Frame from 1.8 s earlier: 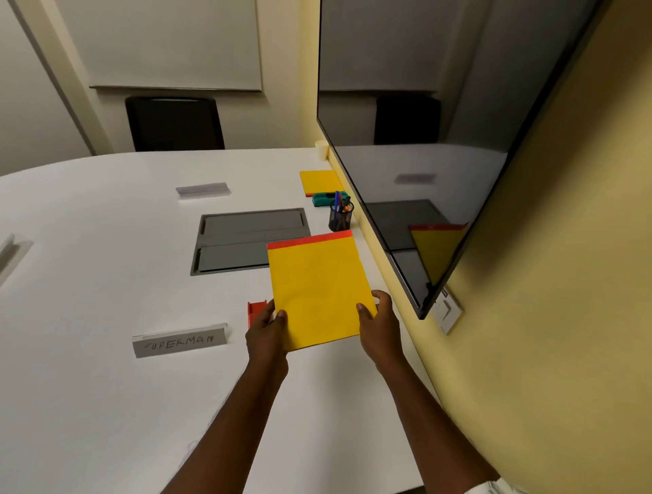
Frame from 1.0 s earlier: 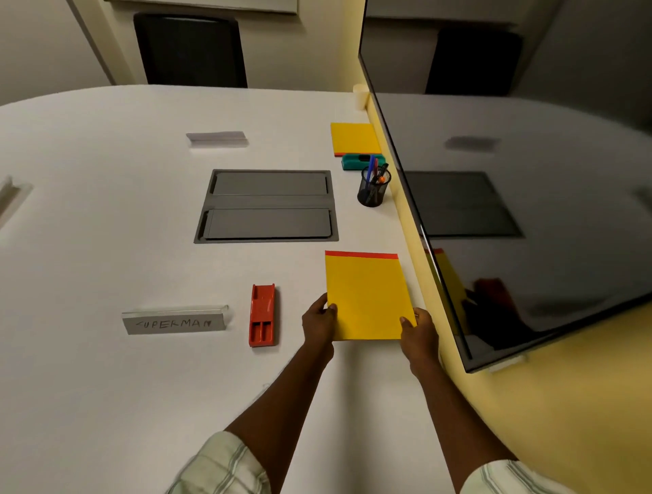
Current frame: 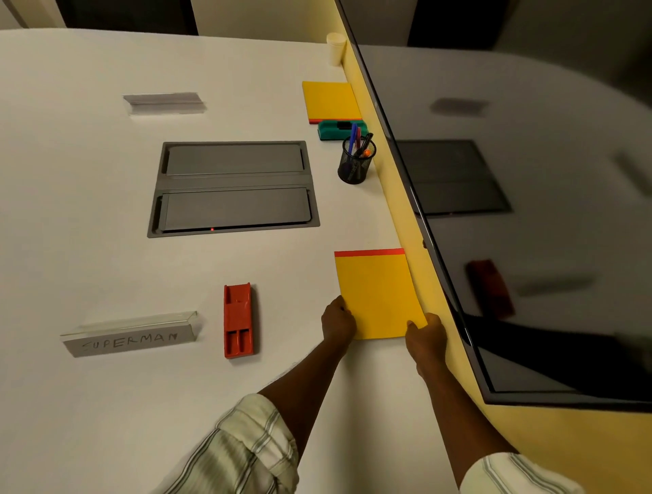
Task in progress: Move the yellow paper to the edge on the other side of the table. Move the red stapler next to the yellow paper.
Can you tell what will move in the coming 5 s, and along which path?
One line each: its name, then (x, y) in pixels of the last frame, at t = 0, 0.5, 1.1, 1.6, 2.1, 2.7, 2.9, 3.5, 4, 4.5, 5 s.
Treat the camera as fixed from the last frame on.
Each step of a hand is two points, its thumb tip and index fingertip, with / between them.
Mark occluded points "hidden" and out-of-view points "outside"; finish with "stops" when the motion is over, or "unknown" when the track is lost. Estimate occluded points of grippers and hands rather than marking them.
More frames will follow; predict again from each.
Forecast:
red stapler: (238, 320) (238, 320) (232, 300) (233, 304) (290, 236) (358, 217) (360, 216) (368, 223) stops
left hand: (342, 312)/(351, 306) (339, 321)/(339, 310) (235, 315)/(247, 318) (194, 302)/(196, 299) (241, 254)/(232, 244) (260, 246)/(253, 233) (264, 246)/(259, 233) (266, 249)/(260, 237) (261, 258)/(249, 243) (254, 292)/(234, 269) (261, 365)/(242, 331)
right hand: (412, 323)/(430, 315) (392, 330)/(410, 323) (281, 310)/(299, 297) (220, 316)/(255, 293) (284, 257)/(306, 234) (343, 230)/(350, 205) (348, 229)/(352, 205) (359, 232)/(362, 212) (348, 235)/(356, 205) (325, 289)/(334, 250) (310, 347)/(312, 305)

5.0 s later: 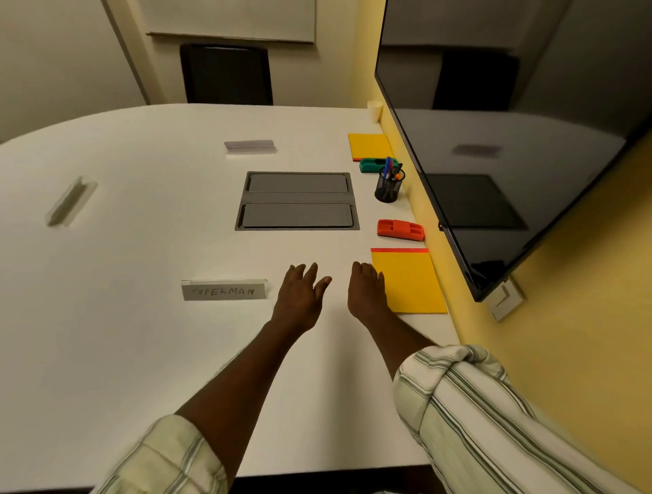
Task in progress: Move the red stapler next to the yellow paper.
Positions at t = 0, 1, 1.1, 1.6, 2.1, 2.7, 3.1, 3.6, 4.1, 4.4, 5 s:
left hand: (325, 279)/(311, 265) (231, 392)/(194, 356) (162, 429)/(124, 383) unknown
right hand: (354, 296)/(356, 266) (223, 383)/(226, 343) (164, 403)/(172, 368) outside unknown

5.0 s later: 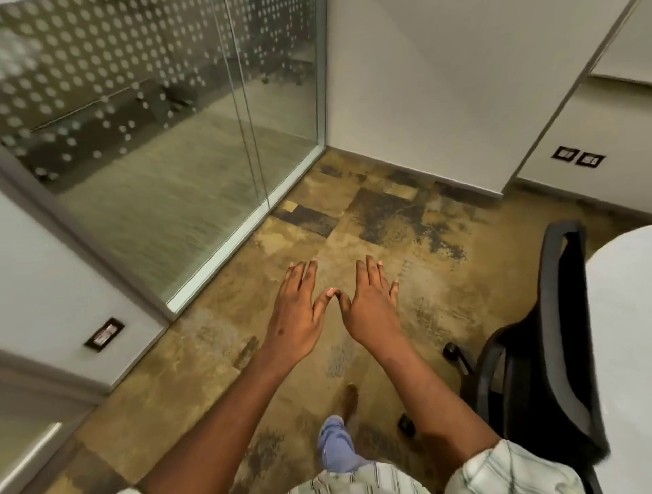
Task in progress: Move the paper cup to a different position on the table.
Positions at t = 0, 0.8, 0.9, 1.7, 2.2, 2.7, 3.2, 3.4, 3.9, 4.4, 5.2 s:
left hand: (330, 280)/(313, 248) (411, 106)/(409, 93) (419, 100)/(418, 85) (558, 55)/(563, 41) (630, 51)/(638, 43) outside outside outside outside outside outside
right hand: (339, 276)/(362, 248) (411, 115)/(432, 105) (421, 106)/(443, 96) (555, 70)/(583, 64) (629, 63)/outside outside outside outside outside outside outside

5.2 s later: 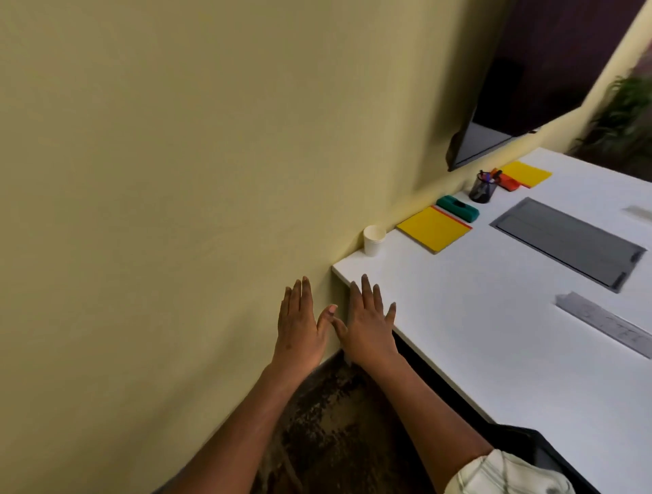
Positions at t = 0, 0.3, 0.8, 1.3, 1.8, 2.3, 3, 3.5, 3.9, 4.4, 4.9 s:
stack of white paper cups: (374, 240) (374, 240) (374, 240) (374, 240) (373, 240) (373, 229) (378, 254) (422, 322) (577, 490) outside hidden
left hand: (332, 304)/(303, 274) (333, 255)/(315, 235) (362, 246)/(348, 224) (373, 251)/(365, 234) (373, 251)/(369, 233) (369, 241)/(369, 222) (370, 279)/(377, 239) (413, 351)/(426, 294) outside/(589, 447) outside unknown
right hand: (332, 307)/(357, 276) (343, 258)/(370, 238) (369, 247)/(393, 229) (371, 247)/(388, 228) (370, 243)/(383, 228) (368, 233)/(382, 220) (362, 260)/(383, 250) (389, 325)/(430, 317) outside unknown

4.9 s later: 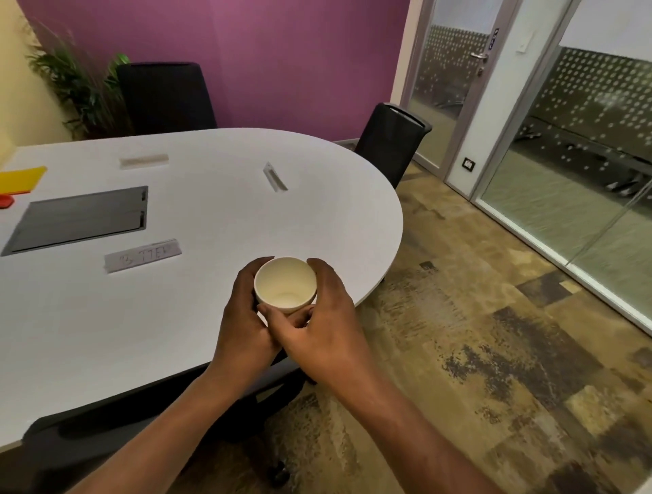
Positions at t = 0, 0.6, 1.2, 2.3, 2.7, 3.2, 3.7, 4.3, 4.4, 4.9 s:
stack of white paper cups: (285, 286) (388, 212) (321, 194) (292, 184) (268, 185) (220, 215) (196, 225) (189, 232) stops
white paper cup: hidden hidden hidden hidden hidden (209, 193) (178, 206) (185, 233) stops
left hand: (312, 313)/(277, 262) (407, 226)/(378, 199) (343, 203)/(310, 182) (295, 194)/(286, 178) (261, 191)/(260, 181) (238, 210)/(210, 204) (215, 222)/(181, 221) (209, 229)/(174, 229) stops
right hand: (259, 305)/(300, 258) (390, 227)/(386, 190) (324, 208)/(316, 177) (298, 189)/(280, 166) (273, 190)/(259, 167) (215, 185)/(209, 159) (174, 205)/(177, 184) (179, 234)/(182, 214) (180, 236)/(183, 217) (185, 238)/(188, 214)

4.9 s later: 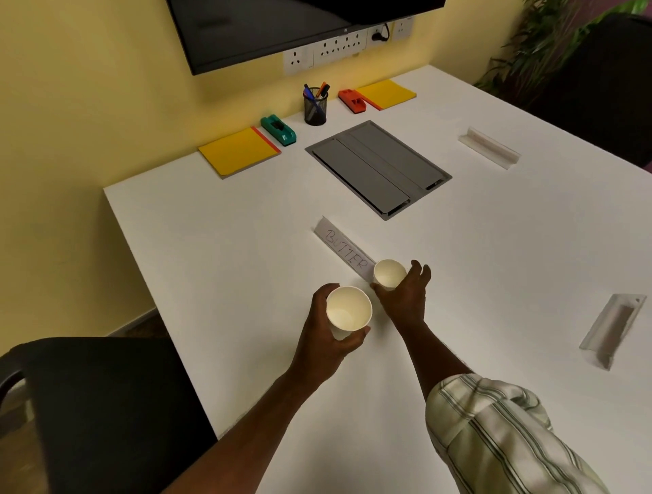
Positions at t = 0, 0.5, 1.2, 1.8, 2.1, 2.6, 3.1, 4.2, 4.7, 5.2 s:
stack of white paper cups: (348, 311) (409, 373) outside hidden hidden hidden hidden hidden hidden hidden
left hand: (371, 332)/(341, 287) (441, 404)/(405, 343) outside unknown
right hand: (370, 286)/(412, 264) (426, 347)/(461, 317) outside unknown

